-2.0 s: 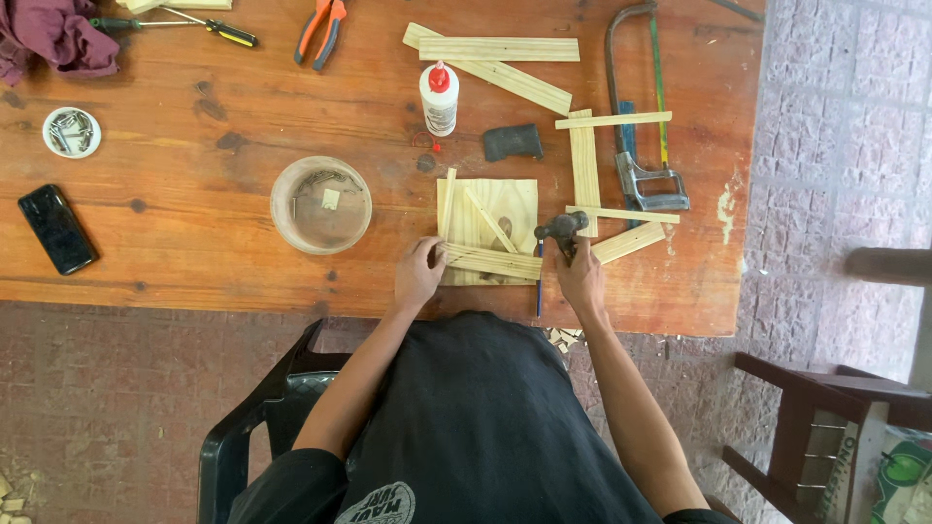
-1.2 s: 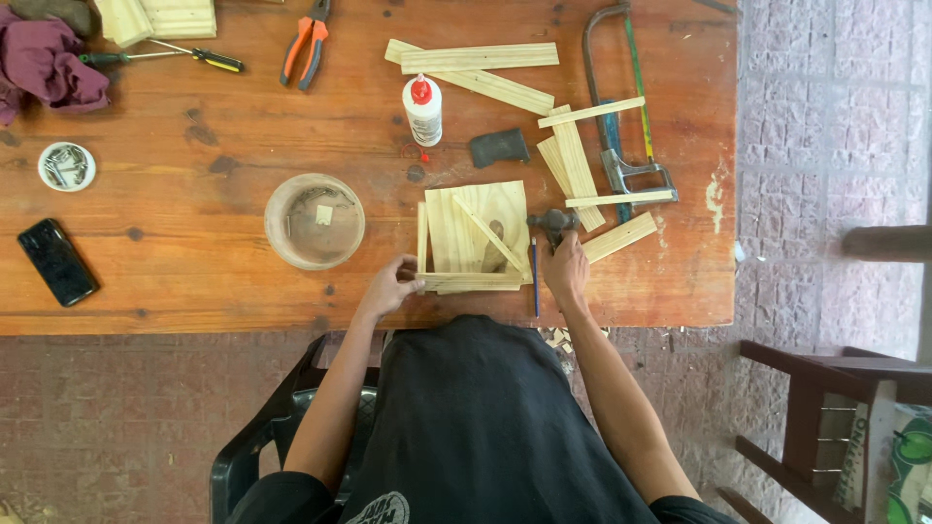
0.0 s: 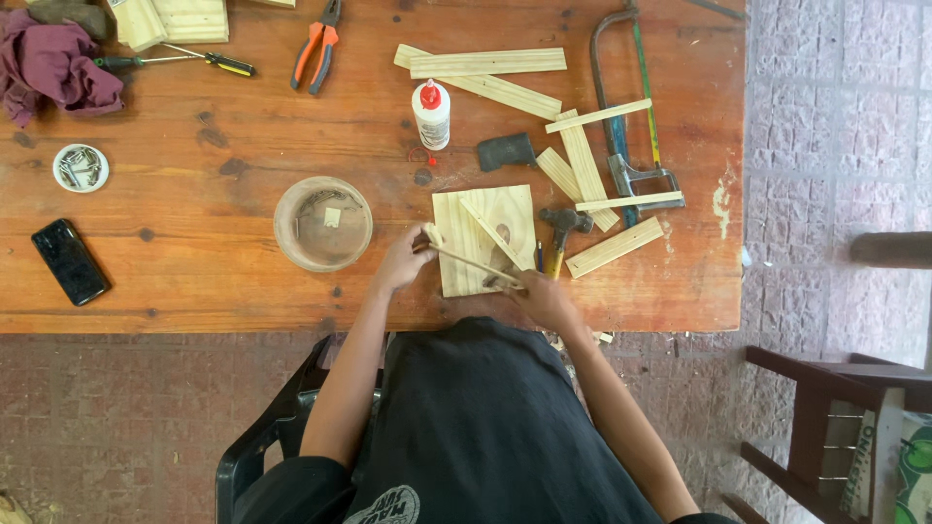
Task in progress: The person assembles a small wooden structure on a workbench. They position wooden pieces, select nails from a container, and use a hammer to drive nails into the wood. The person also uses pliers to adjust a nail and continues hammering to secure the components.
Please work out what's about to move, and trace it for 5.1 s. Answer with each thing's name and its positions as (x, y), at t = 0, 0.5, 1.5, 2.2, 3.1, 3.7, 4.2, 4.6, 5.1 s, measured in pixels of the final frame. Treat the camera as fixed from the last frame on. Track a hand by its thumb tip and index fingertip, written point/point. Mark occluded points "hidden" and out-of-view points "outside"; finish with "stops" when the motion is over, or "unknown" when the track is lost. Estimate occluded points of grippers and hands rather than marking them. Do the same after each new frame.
wooden slat with one leg: (472, 263) (452, 247) (443, 255) (451, 258) (443, 256) stops
wooden slat with two legs: (582, 160) (582, 160) (582, 158) (586, 153) (534, 230) stops
left hand: (441, 254)/(437, 227) (450, 211)/(447, 186) (440, 205)/(445, 193) (444, 210)/(451, 198) (443, 208)/(449, 196) (441, 198)/(447, 187) stops
right hand: (502, 298)/(514, 291) (454, 285)/(463, 279) (607, 173)/(615, 177) (589, 189)/(592, 182) (530, 247)/(546, 245) stops

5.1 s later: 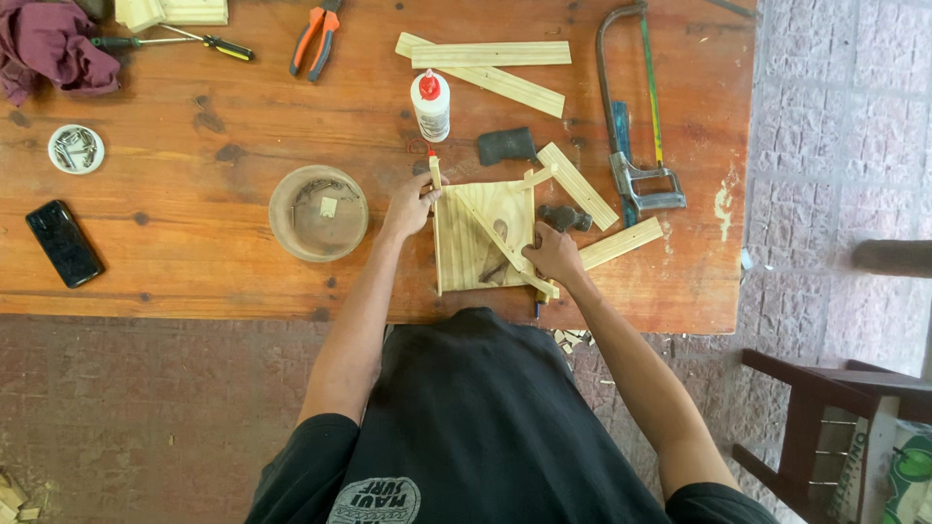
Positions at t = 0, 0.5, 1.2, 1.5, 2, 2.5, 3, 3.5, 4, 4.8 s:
wooden slat with one leg: (437, 245) (438, 245) (431, 253) (431, 249) (448, 244) (454, 255) (451, 263) (458, 266) stops
wooden slat with two legs: (530, 226) (545, 221) (582, 201) stops
left hand: (440, 189)/(444, 179) (441, 190)/(446, 178) (430, 199)/(437, 186) (430, 197)/(437, 183) (437, 199)/(428, 190) (414, 242)/(404, 239) (409, 245)/(401, 244) (407, 255)/(404, 248) (412, 260)/(404, 248) (406, 264)/(405, 254)
right hand: (524, 251)/(538, 248) (543, 244)/(556, 245) (624, 228)/(613, 228) (681, 256)/(661, 255) (497, 263)/(505, 244) (500, 267)/(501, 251) (503, 252)/(503, 247) (513, 263)/(510, 250) (511, 270)/(509, 258) (511, 269)/(510, 258)

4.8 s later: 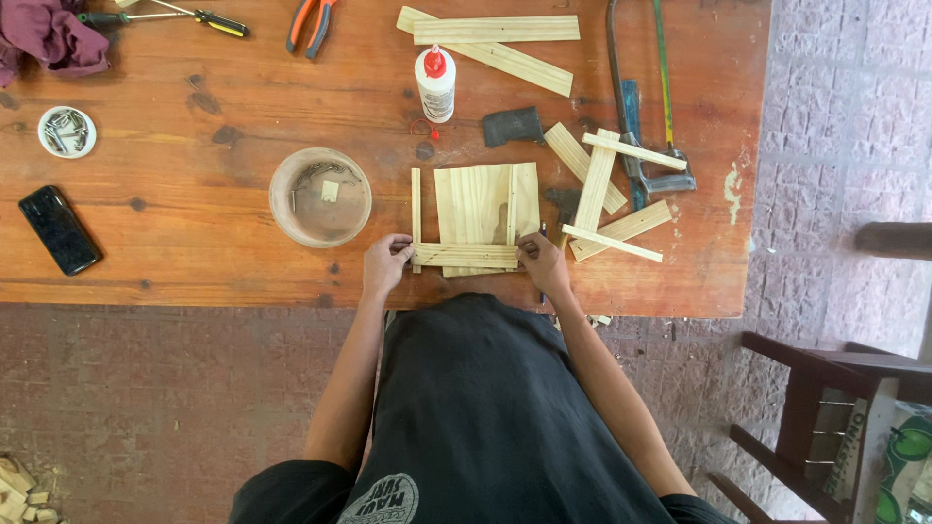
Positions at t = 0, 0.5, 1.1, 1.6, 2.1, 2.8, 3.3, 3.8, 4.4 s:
left hand: (411, 249)/(410, 238) (412, 244)/(411, 233) (414, 243)/(414, 233) (391, 229)/(396, 225) (313, 187)/(310, 170) (324, 183)/(324, 173) (329, 184)/(324, 180) (320, 184)/(324, 168) (323, 184)/(326, 173)
right hand: (519, 253)/(517, 242) (517, 253)/(517, 243) (519, 252)/(518, 242) (521, 241)/(520, 237) (437, 235)/(439, 235) (434, 246)/(436, 248) stops

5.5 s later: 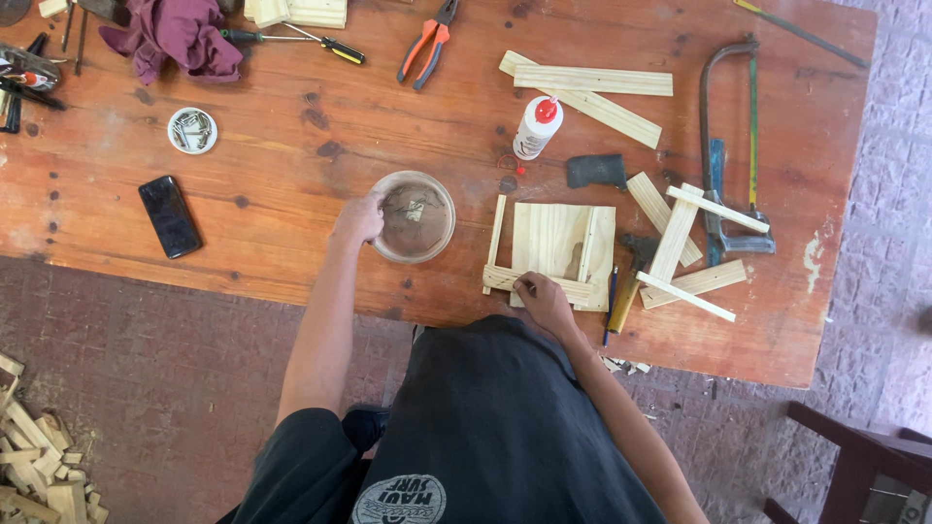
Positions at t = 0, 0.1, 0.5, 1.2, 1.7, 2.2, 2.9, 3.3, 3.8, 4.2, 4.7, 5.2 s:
hammer with yellow handle: (633, 274) (633, 274) (633, 274) (633, 274) (633, 274) (633, 274) (633, 274) (633, 274) (634, 277) (649, 283) (640, 280) (584, 267)
small metal nail: hidden hidden hidden hidden hidden hidden (543, 283) (551, 286) (536, 257) (535, 256) (538, 245) (539, 237)
left hand: (380, 213)/(383, 204) (380, 213)/(385, 199) (391, 205)/(393, 187) (397, 199)/(400, 190) (398, 196)/(392, 197) (500, 256)/(496, 252) (542, 281)/(545, 287) (550, 289)/(546, 293) (536, 256)/(532, 264) (533, 255)/(526, 260) (535, 250)/(534, 247) (538, 240)/(535, 237)
right hand: (515, 284)/(514, 284) (515, 285)/(514, 285) (515, 285)/(514, 285) (514, 285)/(514, 285) (519, 286)/(520, 287) (532, 271)/(526, 264) (549, 277)/(548, 280) (556, 284)/(558, 289) (613, 299)/(637, 295) (643, 300)/(650, 299) (641, 294)/(630, 293) (588, 269)/(582, 285)

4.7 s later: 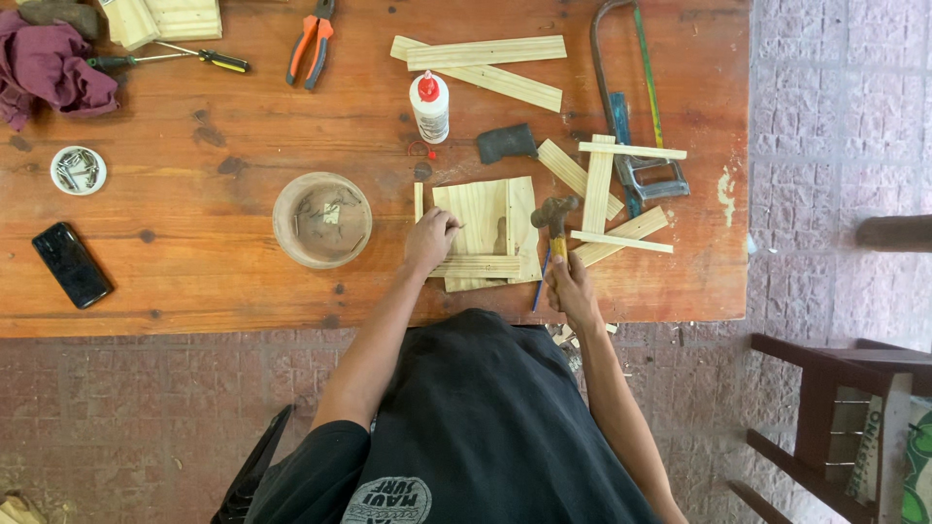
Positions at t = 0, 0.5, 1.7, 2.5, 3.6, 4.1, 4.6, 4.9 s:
hammer with yellow handle: (558, 242) (507, 240) (485, 240) (483, 238) (503, 234) (488, 270) (487, 275) (483, 265)
wooden slat with one leg: (470, 266) (470, 266) (470, 266) (470, 266) (470, 266) (470, 266) (489, 250) (509, 249)
square wooden board: (486, 233) (486, 233) (486, 233) (486, 233) (486, 233) (486, 233) (491, 232) (512, 231)
small metal nail: (459, 226) (459, 218) (459, 220) (458, 218) (462, 216) (448, 229) (434, 242) (449, 240)
left hand: (457, 232)/(456, 228) (458, 221)/(456, 218) (454, 219)/(455, 221) (453, 218)/(457, 220) (453, 221)/(453, 221) (412, 247)/(407, 244) (435, 242)/(435, 239) (454, 242)/(453, 238)
right hand: (559, 255)/(551, 257) (509, 241)/(509, 257) (478, 250)/(490, 246) (472, 247)/(486, 246) (496, 240)/(501, 253) (481, 277)/(490, 271) (486, 281)/(482, 285) (483, 267)/(479, 286)

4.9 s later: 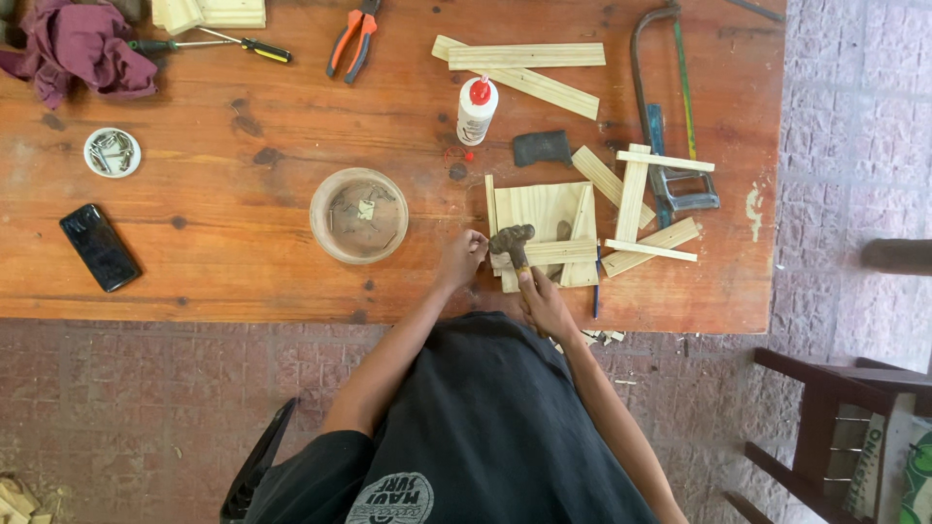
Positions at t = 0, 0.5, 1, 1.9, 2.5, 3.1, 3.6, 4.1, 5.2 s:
hammer with yellow handle: (521, 268) (486, 257) (474, 259) (478, 257) (472, 263) (468, 263) (474, 261) (474, 260) (474, 252)
small metal nail: (482, 242) (447, 237) (449, 237) (449, 243) (449, 244) (448, 243) (447, 242) stops
left hand: (487, 243)/(486, 239) (446, 240)/(444, 242) (449, 242)/(446, 238) (447, 240)/(444, 239) (446, 240)/(443, 241) (437, 238)/(442, 239) (446, 241)/(443, 241) stops
right hand: (523, 270)/(517, 288) (482, 264)/(491, 270) (469, 269)/(479, 261) (470, 269)/(480, 268) (468, 275)/(478, 264) (462, 274)/(477, 272) (469, 271)/(480, 270) (468, 268)/(478, 271) (470, 261)/(478, 258)

